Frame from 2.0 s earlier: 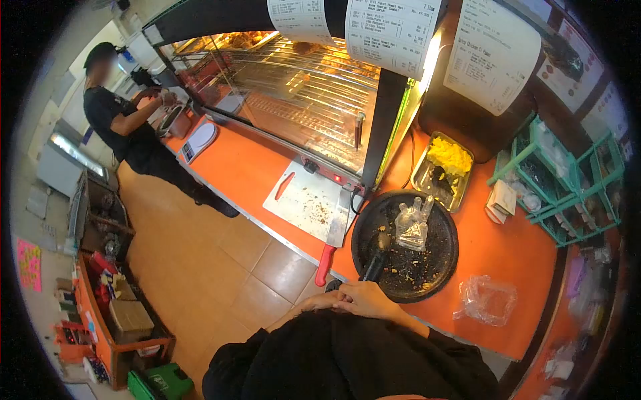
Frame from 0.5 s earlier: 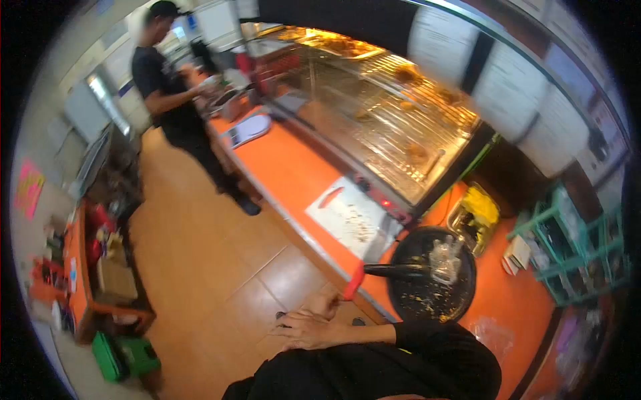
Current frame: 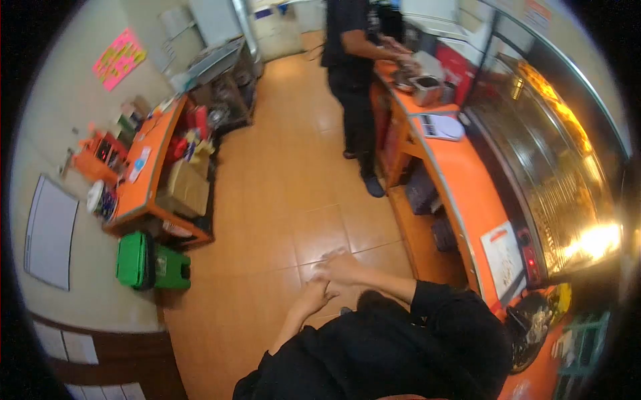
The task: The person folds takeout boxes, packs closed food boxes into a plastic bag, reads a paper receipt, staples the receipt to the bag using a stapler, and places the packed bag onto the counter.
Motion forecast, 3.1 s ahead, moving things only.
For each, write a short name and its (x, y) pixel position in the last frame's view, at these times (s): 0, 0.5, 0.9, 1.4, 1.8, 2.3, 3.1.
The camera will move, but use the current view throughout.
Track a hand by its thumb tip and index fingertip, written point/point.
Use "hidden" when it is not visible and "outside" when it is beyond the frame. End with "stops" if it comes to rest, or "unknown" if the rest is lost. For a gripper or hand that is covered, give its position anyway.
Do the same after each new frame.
left hand: (339, 288)/(336, 283) (201, 185)/(201, 186) (151, 190)/(152, 193) (139, 131)/(138, 131) (130, 126)/(126, 128) (123, 124)/(119, 127) (113, 126)/(114, 128)
right hand: (323, 279)/(322, 267) (252, 147)/(257, 141) (159, 163)/(160, 164) (143, 127)/(144, 127) (107, 118)/(107, 119) (106, 121)/(106, 121) (115, 124)/(114, 124)

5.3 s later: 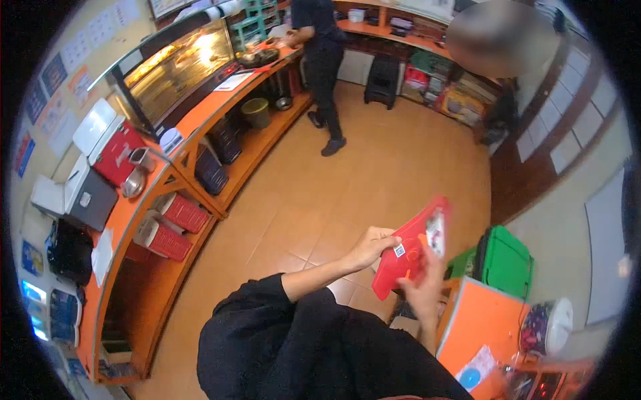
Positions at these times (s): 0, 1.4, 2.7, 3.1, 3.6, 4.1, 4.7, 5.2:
red takeout box with white interior: (411, 248) (352, 80) (269, 61) (271, 63) (276, 62) (281, 62) (275, 58) (274, 59)
red takeout box with white interior: hidden hidden (281, 42) (279, 51) (292, 44) (296, 43) (290, 47) (285, 51)
left hand: (388, 229)/(394, 235) (338, 51)/(341, 53) (274, 39)/(273, 40) (271, 41)/(269, 43) (277, 41)/(274, 42) (278, 40)/(275, 43) (267, 41)/(268, 42) (273, 38)/(269, 39)
right hand: (393, 270)/(420, 242) (353, 70)/(353, 69) (285, 35)/(282, 36) (281, 44)/(281, 45) (295, 36)/(293, 37) (302, 34)/(301, 35) (285, 42)/(284, 43) (289, 37)/(289, 35)

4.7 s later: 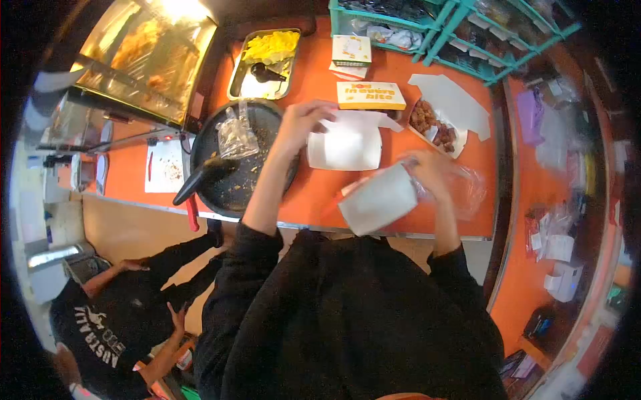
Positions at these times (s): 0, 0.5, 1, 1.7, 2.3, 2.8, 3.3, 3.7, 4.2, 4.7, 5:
red takeout box with white interior: (379, 199) (356, 187) stops
white and yellow printed food box: (443, 120) (443, 120) (468, 128) stops
left hand: (327, 110)/(335, 106) (412, 95)/(405, 75) (447, 109)/(442, 104) (443, 117)/(452, 102) (449, 119)/(448, 104) (463, 140)/(455, 109) (451, 123)/(453, 110) (446, 130)/(450, 112) (450, 137)/(449, 115) (459, 153)/(467, 120) (465, 148)/(475, 123)
right hand: (412, 162)/(406, 155) (484, 134)/(494, 127) (493, 128)/(495, 126) (489, 132)/(493, 131) (488, 128)/(492, 121) (493, 134)/(497, 127) (482, 135)/(487, 135) (484, 134)/(489, 124) (484, 141)/(489, 126) (484, 158)/(484, 124) (479, 153)/(476, 123)

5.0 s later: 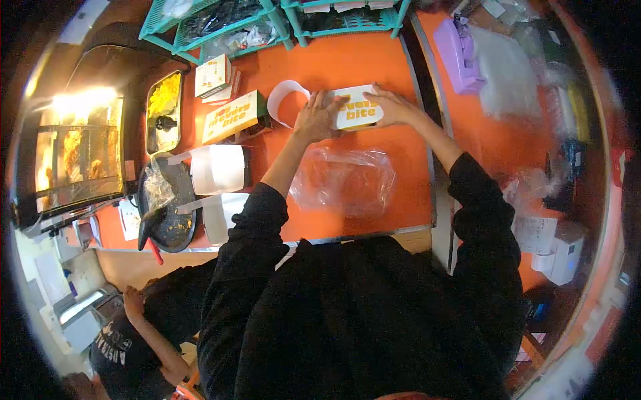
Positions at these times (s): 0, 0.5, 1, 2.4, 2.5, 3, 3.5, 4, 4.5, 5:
white and yellow printed food box: (355, 108) (351, 107) (354, 109) (352, 110) (351, 110) (344, 112) (346, 118) (346, 118) (346, 118) hidden
white and yellow printed food box: (234, 117) (234, 117) (234, 117) (234, 117) (234, 117) (234, 117) (230, 117) (227, 88) (353, 102) (353, 103)
left hand: (343, 133)/(347, 98) (342, 132)/(355, 110) (342, 137)/(349, 112) (341, 129)/(349, 109) (343, 130)/(354, 113) (288, 108)/(287, 90) (207, 148)/(210, 127) (186, 107)/(194, 96) (310, 112)/(301, 88) (311, 105)/(303, 86)
right hand: (380, 128)/(365, 91) (379, 130)/(371, 101) (392, 109)/(391, 91) (353, 128)/(355, 138) (355, 128)/(356, 136) (345, 112)/(355, 115) (251, 123)/(254, 106) (273, 92)/(274, 80) (391, 98)/(389, 80) (387, 84)/(382, 69)

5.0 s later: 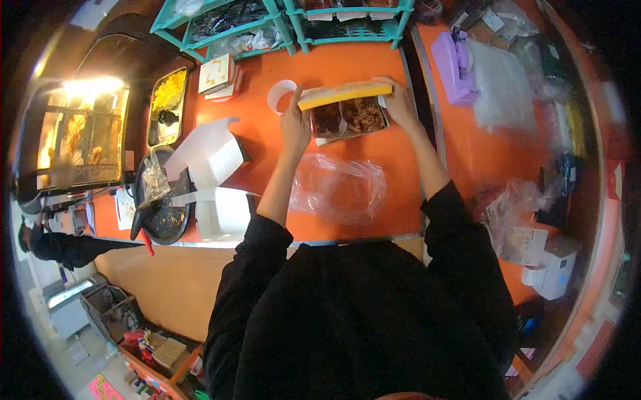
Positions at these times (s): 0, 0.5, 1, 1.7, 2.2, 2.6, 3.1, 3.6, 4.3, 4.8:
white and yellow printed food box: (347, 108) (347, 110) (349, 109) (350, 107) (348, 107) (349, 108) (339, 112) (328, 198) stops
left hand: (307, 108)/(300, 89) (327, 138)/(323, 103) (337, 142)/(341, 111) (342, 132)/(348, 112) (340, 133)/(346, 114) (336, 134)/(342, 118) (315, 121)/(319, 115) (291, 185)/(294, 183) (291, 201)/(288, 204) (275, 194)/(266, 184)
right hand: (382, 92)/(377, 77) (382, 130)/(373, 88) (435, 93)/(440, 84) (474, 101)/(473, 105) (348, 130)/(345, 137) (363, 135)/(372, 149) (362, 96)/(357, 104) (361, 189)/(363, 183) (378, 191)/(380, 193) (380, 190)/(385, 186)

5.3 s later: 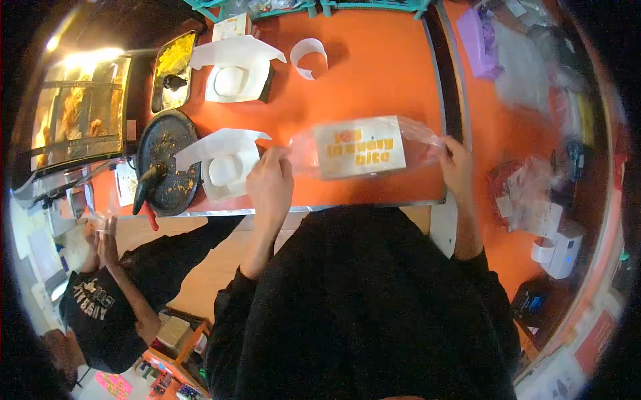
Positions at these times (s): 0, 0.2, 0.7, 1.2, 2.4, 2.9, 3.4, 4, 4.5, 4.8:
white and yellow printed food box: (361, 147) (359, 146) (359, 143) (359, 125) (366, 103) (353, 72) (352, 100) (343, 88) stops
clear plastic bag: (363, 148) (361, 154) (364, 148) (377, 125) (375, 109) (370, 77) (372, 113) (369, 96) (354, 96) (354, 96)
left hand: (291, 160)/(290, 154) (310, 159)/(303, 146) (292, 161)/(295, 156) (301, 171)/(305, 133) (384, 135)/(375, 118) (297, 86)/(253, 20) (324, 147)/(314, 130) (324, 126)/(293, 96) (296, 75)/(289, 28) (198, 33)/(199, 32)
right hand: (429, 147)/(429, 139) (423, 148)/(424, 129) (429, 135)/(426, 124) (469, 119)/(465, 109) (438, 81)/(444, 67) (463, 66)/(456, 58) (389, 120)/(391, 111) (433, 88)/(442, 73) (417, 30)/(413, 19) (264, 5)/(280, 14)

